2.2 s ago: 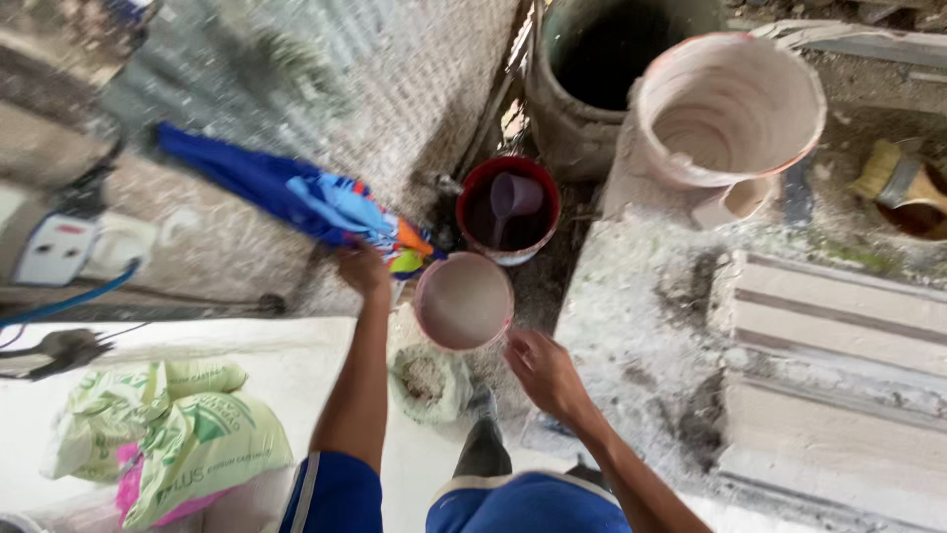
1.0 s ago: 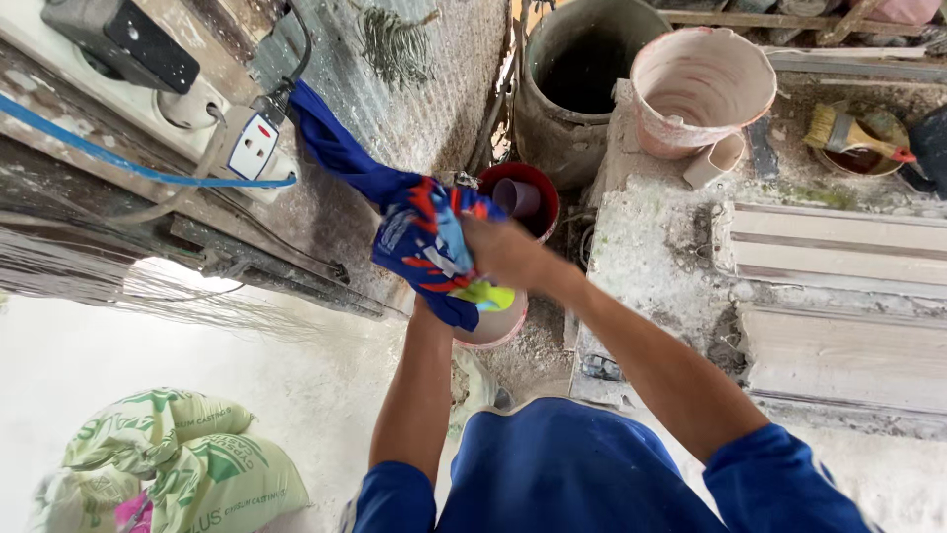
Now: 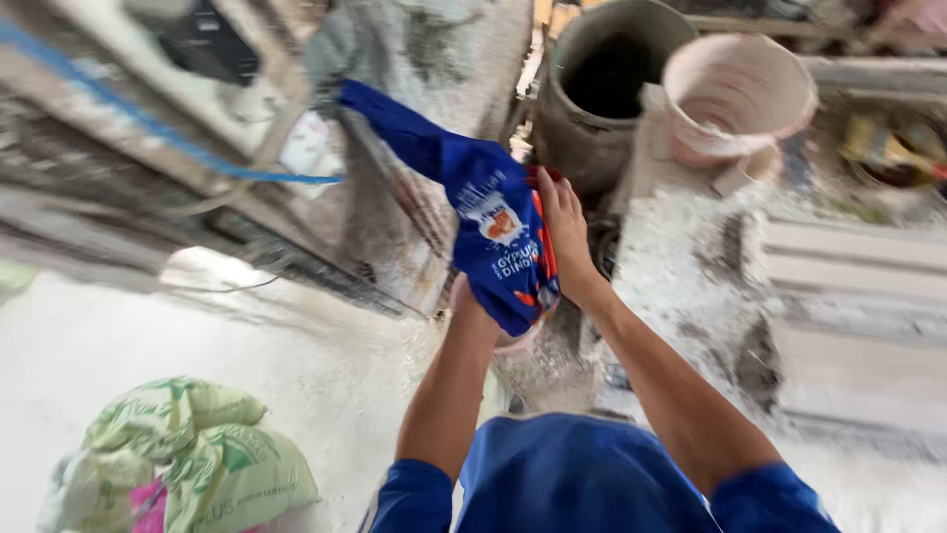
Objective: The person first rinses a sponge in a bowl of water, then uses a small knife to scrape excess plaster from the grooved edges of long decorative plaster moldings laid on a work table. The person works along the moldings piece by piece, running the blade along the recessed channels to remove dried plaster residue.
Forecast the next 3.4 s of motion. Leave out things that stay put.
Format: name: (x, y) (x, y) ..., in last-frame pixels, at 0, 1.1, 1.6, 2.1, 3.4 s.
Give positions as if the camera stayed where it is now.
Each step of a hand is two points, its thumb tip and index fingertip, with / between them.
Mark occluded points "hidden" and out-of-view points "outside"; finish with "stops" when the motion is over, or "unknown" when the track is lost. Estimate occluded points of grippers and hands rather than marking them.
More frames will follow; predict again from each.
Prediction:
blue printed jersey cloth: (485, 215) (451, 220) (476, 233) (478, 233) (480, 205)
left hand: (508, 193)/(512, 186) (500, 206)/(500, 195) (503, 221)/(505, 213) (490, 220)/(492, 211) (433, 260)/(445, 264)
right hand: (532, 220)/(540, 173) (567, 135)/(504, 113) (495, 217)/(500, 211) (500, 249)/(478, 234) (485, 266)/(474, 246)

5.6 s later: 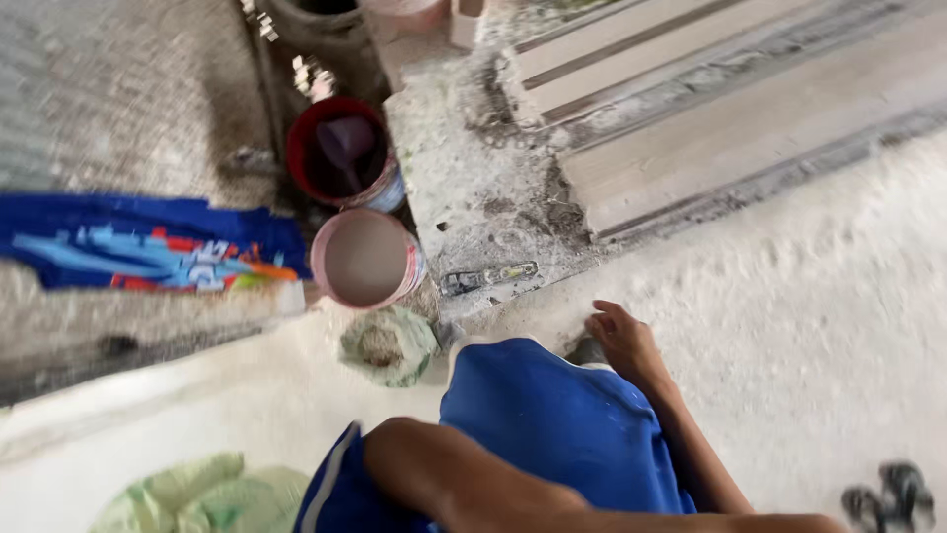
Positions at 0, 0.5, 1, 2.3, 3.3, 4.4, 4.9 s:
plaster-stained putty knife: (490, 277) (490, 277) (490, 277) (490, 277) (572, 247) (638, 227) (592, 251)
right hand: (596, 327)/(602, 310) (742, 308)/(741, 293) (739, 220)/(741, 205) (720, 82)/(718, 88) (588, 249)/(588, 253) (649, 226)/(646, 217) (606, 242)/(598, 233)

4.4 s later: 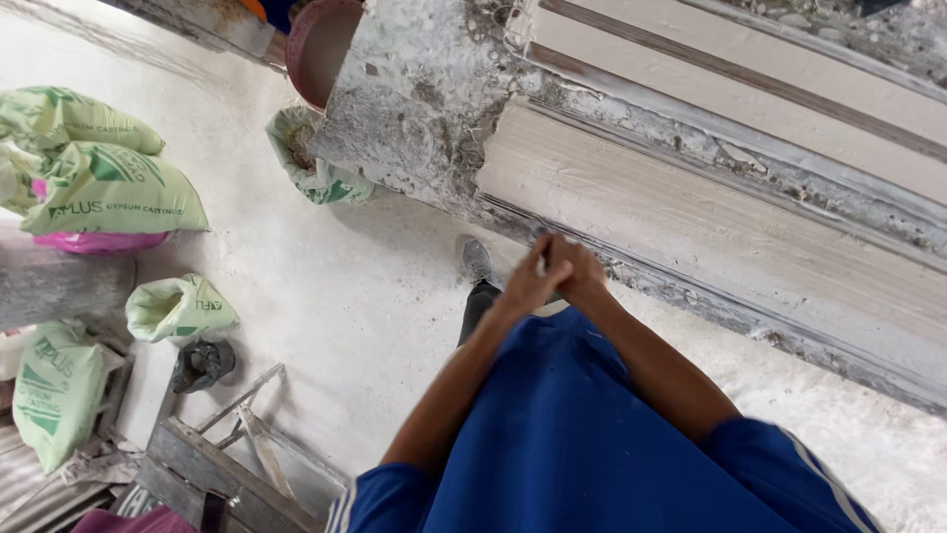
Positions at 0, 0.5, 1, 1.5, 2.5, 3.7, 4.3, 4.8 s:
plaster-stained putty knife: (543, 249) (498, 235) (528, 258) (533, 321) (644, 325) (919, 454) outside outside
left hand: (570, 265)/(550, 230) (521, 236)/(501, 211) (544, 273)/(531, 238) (504, 238)/(533, 199) (665, 284)/(715, 243) (704, 319)/(762, 297) (686, 313)/(741, 279) (919, 369)/outside
right hand: (543, 255)/(553, 247) (502, 236)/(507, 224) (524, 261)/(534, 252) (548, 300)/(564, 290) (695, 330)/(696, 335) outside/(940, 437) outside outside

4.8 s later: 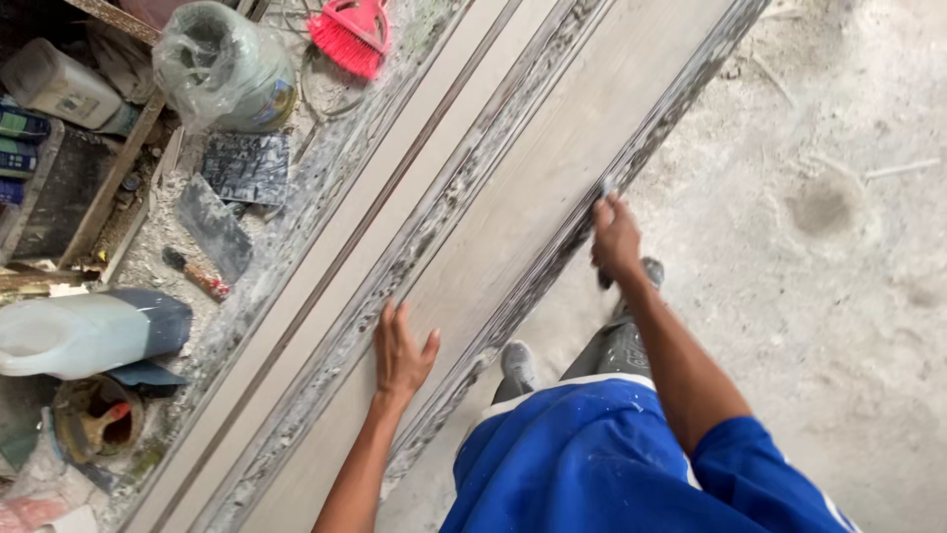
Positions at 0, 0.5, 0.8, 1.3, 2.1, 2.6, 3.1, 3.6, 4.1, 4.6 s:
plaster-stained putty knife: (605, 230) (628, 183) (758, 25) (752, 29) outside outside outside outside outside (696, 22)
left hand: (436, 333)/(403, 303) (593, 208)/(550, 144) (587, 212)/(546, 150) (582, 217)/(543, 155) (587, 206)/(520, 169) outside outside outside outside (701, 58)/(673, 70)
right hand: (595, 203)/(606, 198) (626, 145)/(636, 137) outside outside outside outside outside outside outside (699, 29)/(678, 32)

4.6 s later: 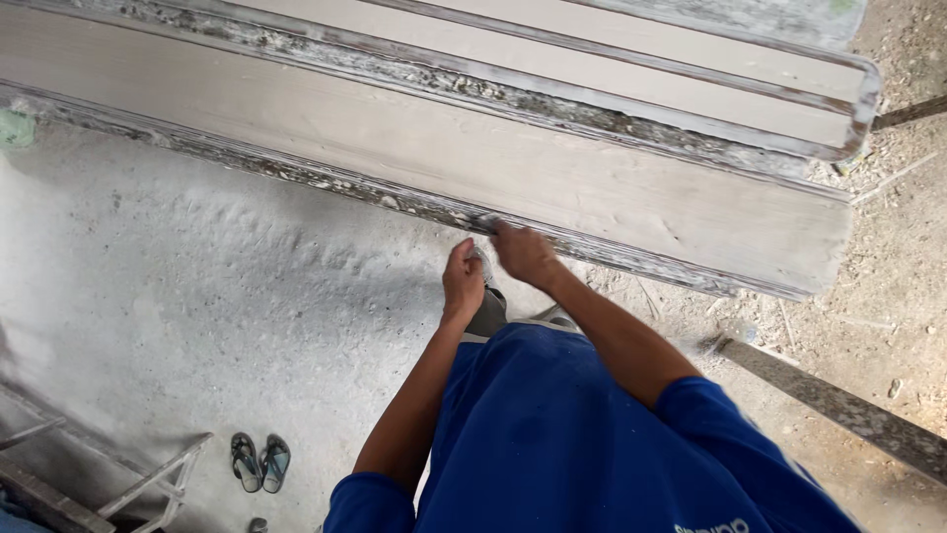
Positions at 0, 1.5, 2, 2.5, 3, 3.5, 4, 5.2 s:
plaster-stained putty knife: (500, 232) (780, 393) (733, 354) (725, 348) (724, 375) (741, 361) (832, 352) (928, 163)
left hand: (477, 249)/(471, 233) (760, 330)/(764, 291) (725, 321)/(749, 246) (717, 329)/(743, 240) (717, 326)/(749, 236) (715, 322)/(752, 235) (711, 306)/(756, 222) (738, 282)/(735, 227)
right hand: (488, 236)/(494, 223) (780, 357)/(778, 344) (755, 334)/(733, 321) (752, 334)/(742, 322) (743, 335)/(723, 329) (777, 335)/(760, 330) (813, 385)/(827, 370) (886, 155)/(901, 145)

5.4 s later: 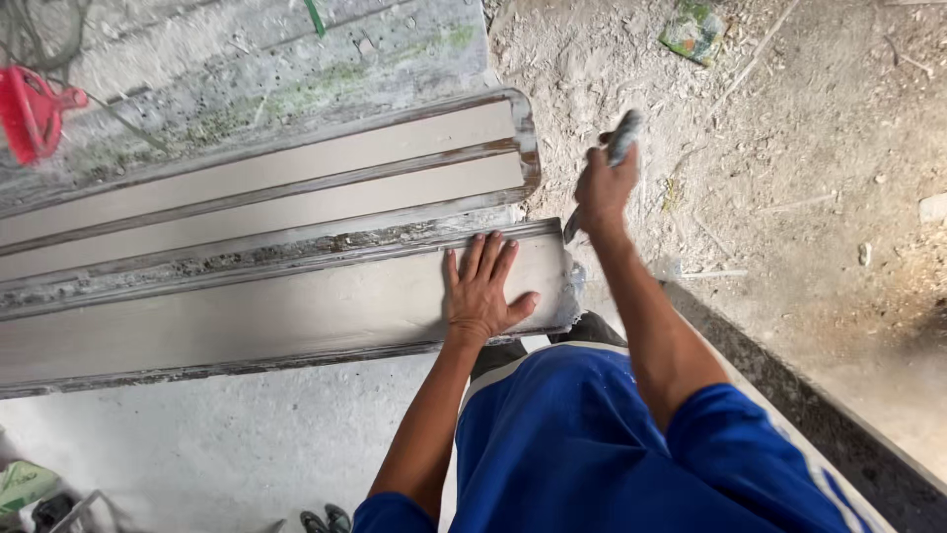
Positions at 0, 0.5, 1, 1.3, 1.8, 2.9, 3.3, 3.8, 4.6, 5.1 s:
plaster-stained putty knife: (604, 167) (629, 117) (651, 126) (616, 146) (649, 123) (610, 150) (621, 188) (670, 211) (570, 348) (566, 345)
left hand: (535, 297)/(511, 243) (533, 290)/(510, 239) (530, 291)/(507, 238) (529, 287)/(507, 235) (528, 288)/(506, 235) (527, 286)/(505, 234) (526, 283)/(505, 233) (525, 283)/(501, 232) (569, 339)/(528, 256) (567, 337)/(530, 259)
right hand: (601, 124)/(612, 109) (597, 112)/(609, 89) (618, 137)/(632, 120) (591, 142)/(603, 130) (612, 135)/(622, 123) (600, 111)/(606, 109) (605, 169)/(609, 164) (665, 201)/(673, 188) (572, 363)/(572, 336) (570, 365)/(570, 342)

